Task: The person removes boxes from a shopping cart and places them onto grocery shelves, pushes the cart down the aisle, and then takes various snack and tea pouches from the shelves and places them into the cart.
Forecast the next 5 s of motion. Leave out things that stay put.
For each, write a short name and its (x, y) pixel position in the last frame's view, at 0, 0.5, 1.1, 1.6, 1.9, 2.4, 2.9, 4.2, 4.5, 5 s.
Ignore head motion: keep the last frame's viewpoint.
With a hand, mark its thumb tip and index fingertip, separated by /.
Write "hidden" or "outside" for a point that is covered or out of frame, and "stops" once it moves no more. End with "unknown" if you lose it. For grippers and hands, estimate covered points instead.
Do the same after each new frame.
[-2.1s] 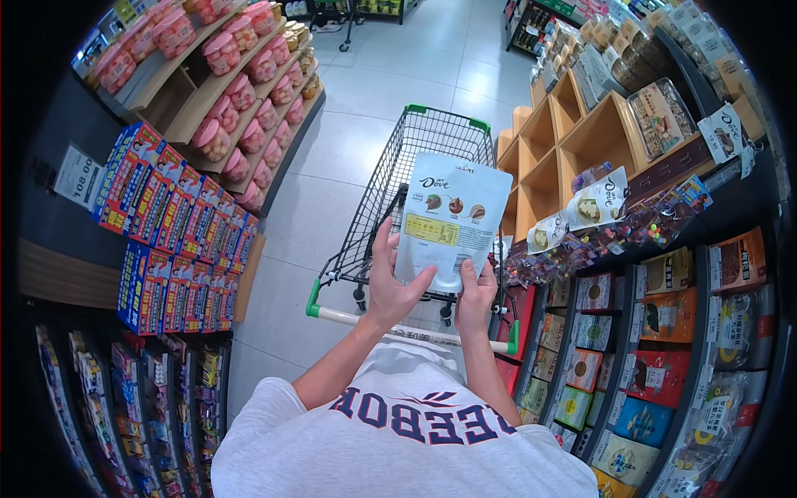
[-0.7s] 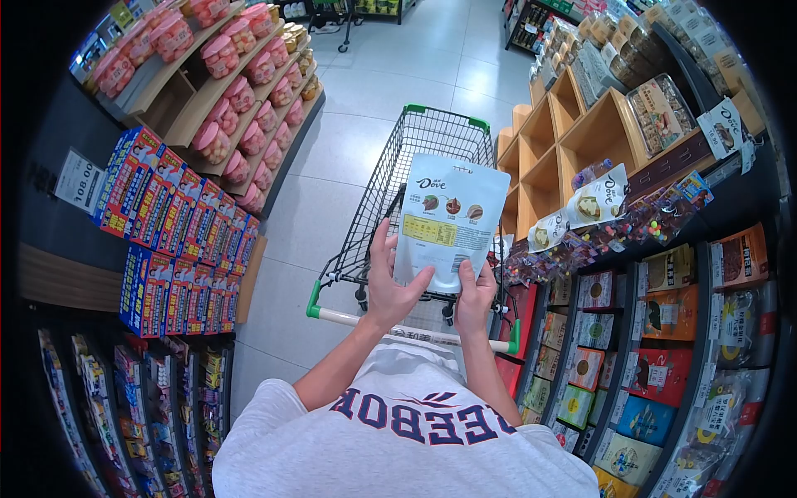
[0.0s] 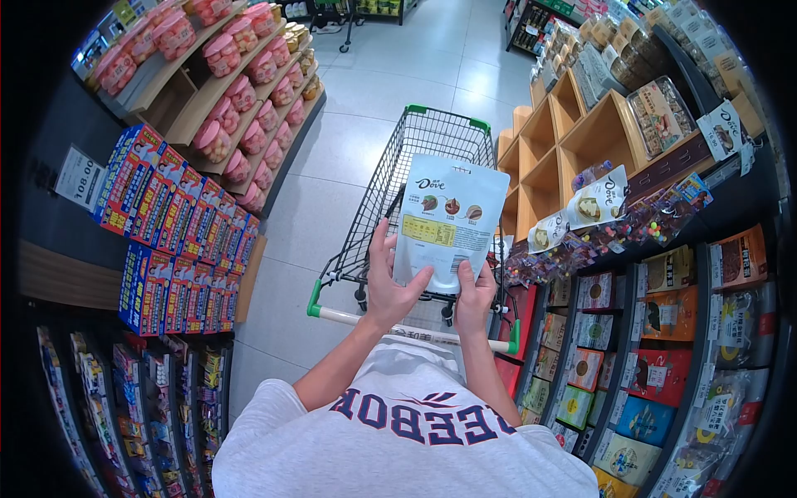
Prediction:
white Dove chocolate pouch: (450, 223) (449, 223) (448, 224) (448, 223) (449, 223) (451, 215) (452, 233) (497, 216) (502, 217) (508, 219)
left hand: (426, 271)/(384, 219) (426, 271)/(383, 220) (425, 270)/(383, 219) (425, 270)/(383, 220) (426, 270)/(382, 219) (427, 263)/(381, 210) (426, 277)/(389, 223) (427, 258)/(428, 259) (430, 257)/(432, 260) (434, 259)/(436, 260)
right hand: (465, 261)/(461, 251) (464, 262)/(460, 251) (464, 261)/(460, 252) (464, 261)/(460, 251) (464, 261)/(460, 251) (465, 256)/(462, 242) (463, 270)/(459, 258) (492, 274)/(507, 250) (496, 276)/(511, 251) (500, 279)/(516, 252)

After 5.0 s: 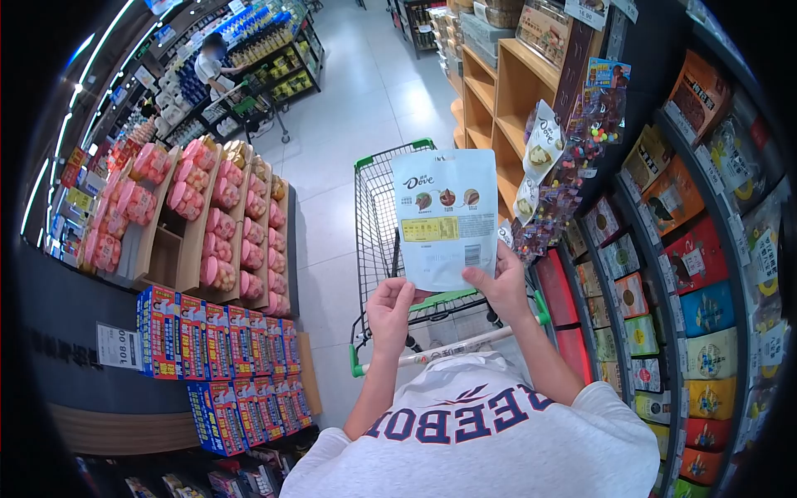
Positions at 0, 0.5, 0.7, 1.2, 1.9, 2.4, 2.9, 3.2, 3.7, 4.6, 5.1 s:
white Dove chocolate pouch: (447, 219) (448, 223) (447, 225) (446, 227) (468, 217) (466, 235) (442, 249) (407, 266) (420, 255) (466, 265) (452, 258)
right hand: (463, 271)/(470, 241) (461, 273)/(468, 243) (458, 274)/(465, 242) (457, 274)/(464, 244) (475, 259)/(479, 239) (480, 259)/(479, 249) (450, 275)/(452, 260) (414, 304)/(426, 276) (397, 304)/(405, 280) (462, 255)/(467, 254) (461, 272)/(467, 270)

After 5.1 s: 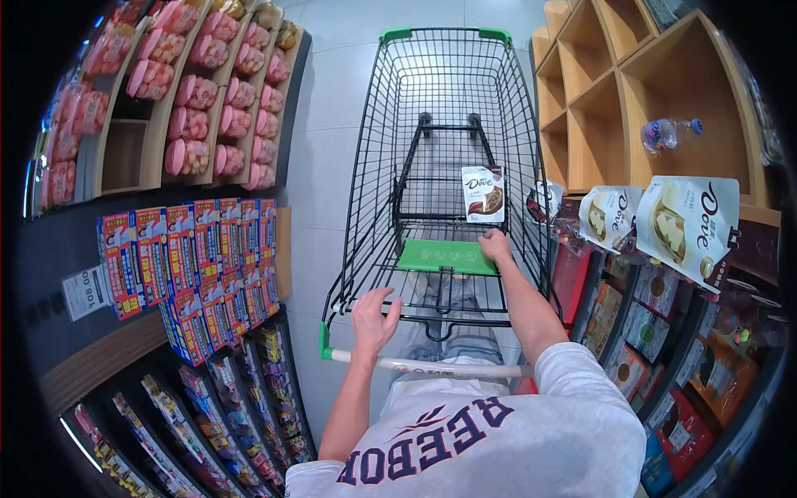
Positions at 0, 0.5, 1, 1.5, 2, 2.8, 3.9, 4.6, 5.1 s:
black wire shopping cart with green trim: (445, 193) (445, 193) (436, 160) (418, 178) (389, 231) (365, 312) (371, 373) (392, 406) (421, 417)
left hand: (397, 301)/(390, 292) (394, 293)/(388, 284) (331, 297)/(321, 277) (301, 293)/(295, 273) (274, 321)/(269, 303) (252, 352)/(248, 334) (257, 357)/(258, 339) (295, 361)/(299, 347) (365, 355)/(373, 343)
right hand: (480, 238)/(488, 235) (498, 253)/(505, 239) (527, 315)/(555, 301) (490, 328)/(513, 323) (437, 377)/(454, 375) (367, 430)/(378, 431) (328, 441)/(337, 447) (315, 431)/(329, 444) (309, 415)/(330, 432)

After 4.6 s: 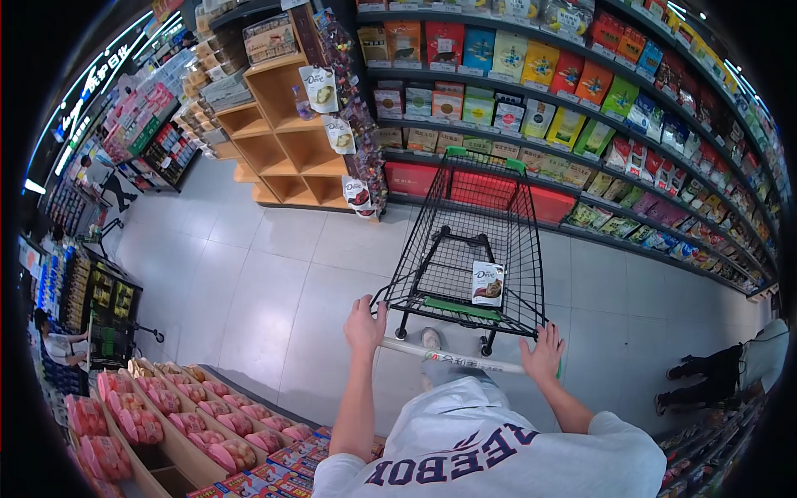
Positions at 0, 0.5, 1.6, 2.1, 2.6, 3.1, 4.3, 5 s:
black wire shopping cart with green trim: (471, 255) (485, 234) (490, 224) (494, 206) (502, 203) (505, 198) (504, 191) (506, 198)
orange goji berry tea pouch: outside outside outside outside outside outside (433, 49) (476, 123)
left hand: (382, 303)/(371, 298) (379, 240)/(365, 229) (405, 176)/(403, 157) (411, 162)/(411, 143) (400, 61)/(388, 48) outside (442, 60)/(421, 34) (442, 132)/(455, 106)
right hand: (523, 344)/(541, 329) (485, 336)/(516, 321) (438, 271)/(470, 269) (427, 239)/(458, 236) (421, 190)/(444, 182) (427, 183)/(445, 178) (424, 174)/(446, 172) (450, 131)/(461, 134)

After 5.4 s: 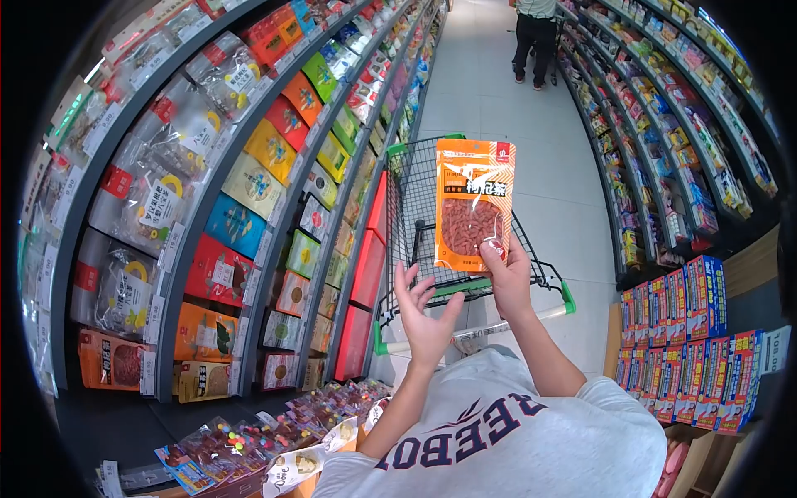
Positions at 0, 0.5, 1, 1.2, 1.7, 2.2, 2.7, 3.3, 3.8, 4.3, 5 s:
orange goji berry tea pouch: (473, 205) (486, 235) (501, 217) (542, 196) (595, 204) (599, 202) (595, 199) (596, 202) (592, 205) stops
left hand: (461, 297)/(399, 264) (463, 297)/(459, 279) (504, 276)/(484, 255) (552, 287)/(551, 261) (594, 302)/(604, 277) (600, 304)/(610, 279) (596, 299)/(607, 275) (597, 300)/(607, 278) (595, 305)/(604, 282) stops
right hand: (484, 244)/(483, 229) (495, 282)/(497, 259) (514, 267)/(527, 222) (577, 235)/(542, 213) (630, 237)/(594, 212) unknown

